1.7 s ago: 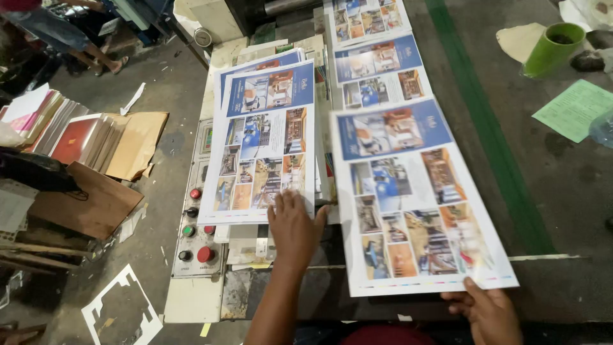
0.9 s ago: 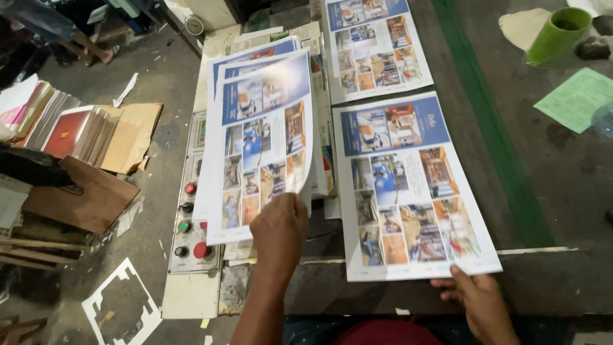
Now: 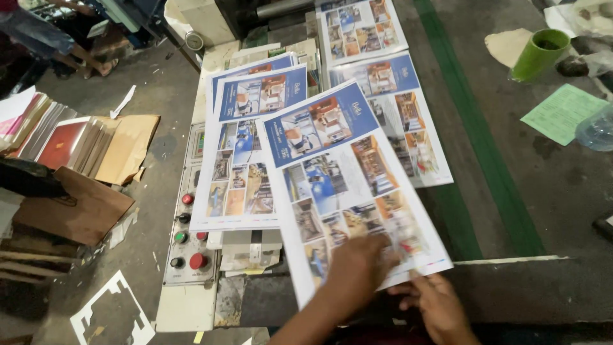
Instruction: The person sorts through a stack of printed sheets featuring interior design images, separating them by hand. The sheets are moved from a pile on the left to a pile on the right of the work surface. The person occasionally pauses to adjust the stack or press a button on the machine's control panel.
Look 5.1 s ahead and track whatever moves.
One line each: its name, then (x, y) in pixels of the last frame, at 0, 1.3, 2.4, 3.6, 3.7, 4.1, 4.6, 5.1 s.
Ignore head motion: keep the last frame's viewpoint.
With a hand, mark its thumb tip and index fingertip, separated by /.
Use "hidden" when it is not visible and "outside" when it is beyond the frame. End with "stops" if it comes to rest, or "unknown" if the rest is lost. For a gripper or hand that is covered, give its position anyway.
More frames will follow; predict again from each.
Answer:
printed interior design sheet: (347, 187) (398, 173) (367, 39) (367, 39) (367, 39) (367, 39) hidden hidden
printed interior design sheet: (247, 149) (266, 161) (414, 206) (402, 148) stops
printed interior design sheet: hidden hidden (256, 141) (305, 181) (325, 193) (380, 196) (425, 215) (407, 190)
printed interior design sheet: hidden hidden hidden (251, 152) (251, 152) (251, 152) (259, 143) (271, 160)
left hand: (395, 259)/(388, 244) (296, 209)/(294, 221) (308, 208)/(283, 197) (362, 245)/(359, 250) (397, 267)/(389, 267) (342, 223)/(336, 214) (294, 202)/(286, 212) (300, 215)/(298, 223)
right hand: (414, 274)/(404, 268) (448, 251)/(441, 245) (473, 292)/(468, 278) (402, 289)/(396, 272) (380, 301)/(378, 273) (443, 279)/(434, 273) (480, 309)/(473, 304) (441, 273)/(436, 265)

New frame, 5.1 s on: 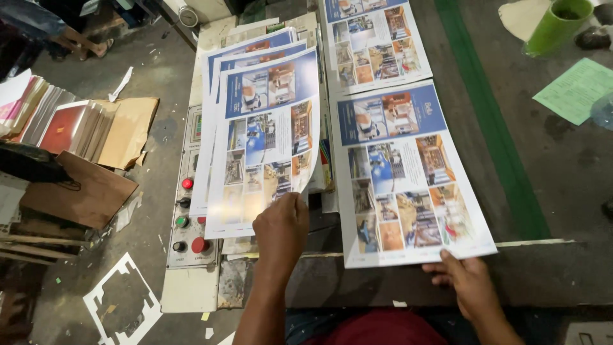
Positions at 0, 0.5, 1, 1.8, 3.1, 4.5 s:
printed interior design sheet: (410, 171) (398, 130) (398, 130) (398, 130) (398, 130) hidden
printed interior design sheet: (265, 140) (308, 169) (376, 183) (416, 194) (384, 68) (384, 68)
printed interior design sheet: hidden (239, 133) (239, 133) (262, 123) (403, 186) (363, 13)
printed interior design sheet: hidden hidden hidden hidden (255, 128) (312, 175)
left hand: (299, 197)/(297, 206) (374, 234)/(366, 238) (336, 204)/(324, 192) (288, 185)/(287, 200) (324, 198)/(307, 187) (384, 244)/(376, 247)
right hand: (443, 254)/(438, 246) (395, 276)/(390, 255) (444, 262)/(433, 256) (467, 286)/(462, 276) (458, 271)/(451, 261) (400, 279)/(395, 256)

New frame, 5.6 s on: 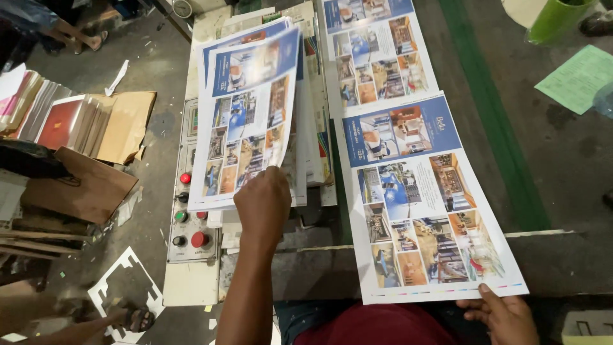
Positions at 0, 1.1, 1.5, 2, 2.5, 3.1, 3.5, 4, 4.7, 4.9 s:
printed interior design sheet: (423, 195) (370, 55) (370, 55) (370, 55) (370, 55) (370, 55) (370, 55) hidden hidden hidden
printed interior design sheet: (249, 117) (331, 183) (398, 183) (422, 197) (402, 168) outside stops
printed interior design sheet: hidden (240, 128) (240, 128) (247, 122) (258, 145) (316, 176) (367, 176) (411, 173) (385, 150) outside
printed interior design sheet: hidden hidden hidden hidden hidden (228, 131) (228, 131) (234, 121) (225, 126) (219, 141)
left hand: (279, 172)/(277, 184) (418, 254)/(403, 256) (323, 196)/(304, 182) (284, 177)/(279, 188) (301, 197)/(299, 208) (407, 245)/(395, 248) (327, 201)/(322, 189) (299, 193)/(286, 197) (255, 178)/(249, 192) (285, 192)/(280, 200)
right hand: (482, 288)/(478, 279) (392, 274)/(393, 256) (458, 264)/(451, 253) (474, 286)/(469, 275) (448, 236)/(441, 229) (388, 270)/(392, 260) (445, 244)/(437, 238) (484, 251)/(479, 243) (443, 222)/(439, 215) (446, 230)/(444, 220)

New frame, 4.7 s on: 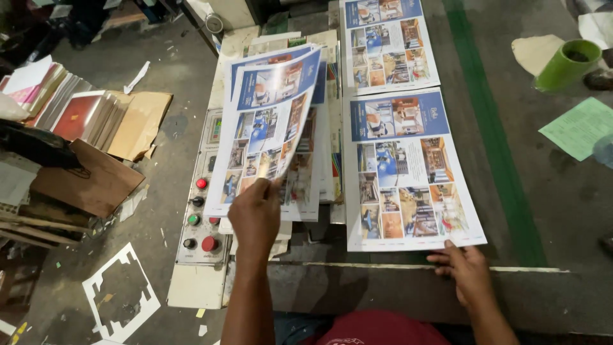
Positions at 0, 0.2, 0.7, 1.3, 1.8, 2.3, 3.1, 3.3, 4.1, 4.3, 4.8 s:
printed interior design sheet: (408, 167) (393, 12) (393, 12) (393, 12) (393, 12) (393, 12) (393, 12) (393, 12) hidden hidden hidden
printed interior design sheet: (266, 129) (270, 142) (336, 197) (423, 196) (421, 187) (417, 58) stops
printed interior design sheet: hidden hidden (243, 142) (243, 142) (277, 133) (276, 143) (419, 183) (441, 195) (416, 159) (409, 141) (409, 141)
printed interior design sheet: hidden hidden hidden hidden hidden hidden (279, 134) (279, 134) (279, 128) (277, 138) (309, 179)
left hand: (275, 183)/(268, 196) (304, 199)/(298, 206) (409, 250)/(399, 243) (320, 210)/(303, 203) (303, 195)/(296, 200) (298, 199)/(293, 202) (336, 229)/(317, 194) (310, 215)/(303, 200) (295, 190)/(294, 184) (298, 194)/(296, 183) (363, 227)/(357, 230)
right hand: (447, 244)/(443, 237) (450, 252)/(448, 242) (408, 248)/(399, 244) (491, 274)/(484, 267) (457, 273)/(450, 270) (442, 243)/(443, 231) (465, 261)/(456, 258) (484, 276)/(475, 269) (453, 238)/(451, 228) (457, 254)/(456, 240) (367, 270)/(365, 234)

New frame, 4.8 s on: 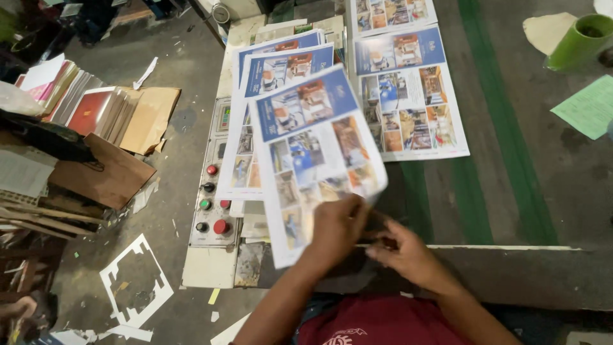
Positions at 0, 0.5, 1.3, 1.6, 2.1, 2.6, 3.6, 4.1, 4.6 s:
printed interior design sheet: (314, 161) (336, 162) (184, 144) (195, 118) (294, 142) (394, 167) (414, 117) (400, 16) (400, 16)
printed interior design sheet: hidden hidden (440, 143) (418, 121) outside stops
printed interior design sheet: (247, 123) (247, 123) (247, 123) (247, 123) (247, 123) (247, 123) (279, 112) (335, 129) (420, 140)
left hand: (368, 206)/(362, 209) (404, 228)/(399, 221) (90, 208)/(104, 214) (185, 183)/(182, 180) (350, 211)/(348, 203) (388, 204)/(385, 200) (315, 172)/(305, 180) (393, 195)/(381, 200) (347, 196)/(337, 179)
right hand: (372, 250)/(370, 217) (394, 244)/(393, 224) (498, 226)/(496, 219) (456, 188)/(452, 181) (418, 201)/(420, 186) (449, 232)/(451, 217) (448, 189)/(447, 182) (393, 228)/(392, 207) (463, 232)/(456, 227)

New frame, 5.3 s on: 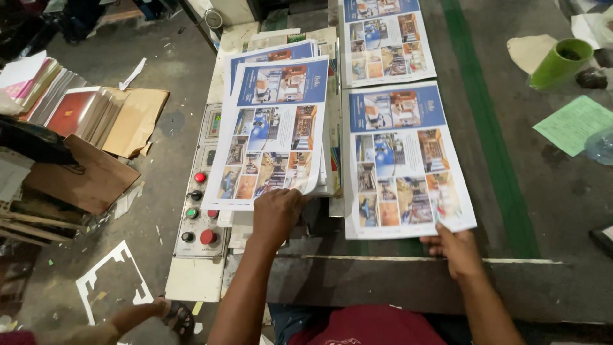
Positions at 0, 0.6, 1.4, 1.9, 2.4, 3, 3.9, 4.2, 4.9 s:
printed interior design sheet: (405, 157) (392, 57) (392, 57) (392, 57) (392, 57) (392, 57) hidden hidden hidden
printed interior design sheet: (272, 130) (252, 153) (310, 192) (416, 150) (401, 129) (363, 37) stops
printed interior design sheet: hidden hidden (233, 147) (233, 147) (269, 137) (269, 139) (410, 169) (400, 150) (398, 100)
printed interior design sheet: hidden hidden hidden hidden hidden hidden (268, 134) (269, 137) (312, 155)
left hand: (303, 197)/(294, 202) (293, 207)/(291, 206) (405, 226)/(388, 221) (311, 227)/(299, 196) (288, 221)/(291, 208) (290, 191)/(290, 191) (306, 217)/(295, 197) (301, 217)/(296, 210) (366, 235)/(365, 230)
right hand: (439, 226)/(434, 219) (435, 246)/(432, 235) (361, 248)/(363, 235) (446, 230)/(446, 222) (428, 189)/(426, 183) (374, 236)/(369, 222) (443, 244)/(437, 238) (425, 217)/(422, 211) (359, 253)/(359, 232)

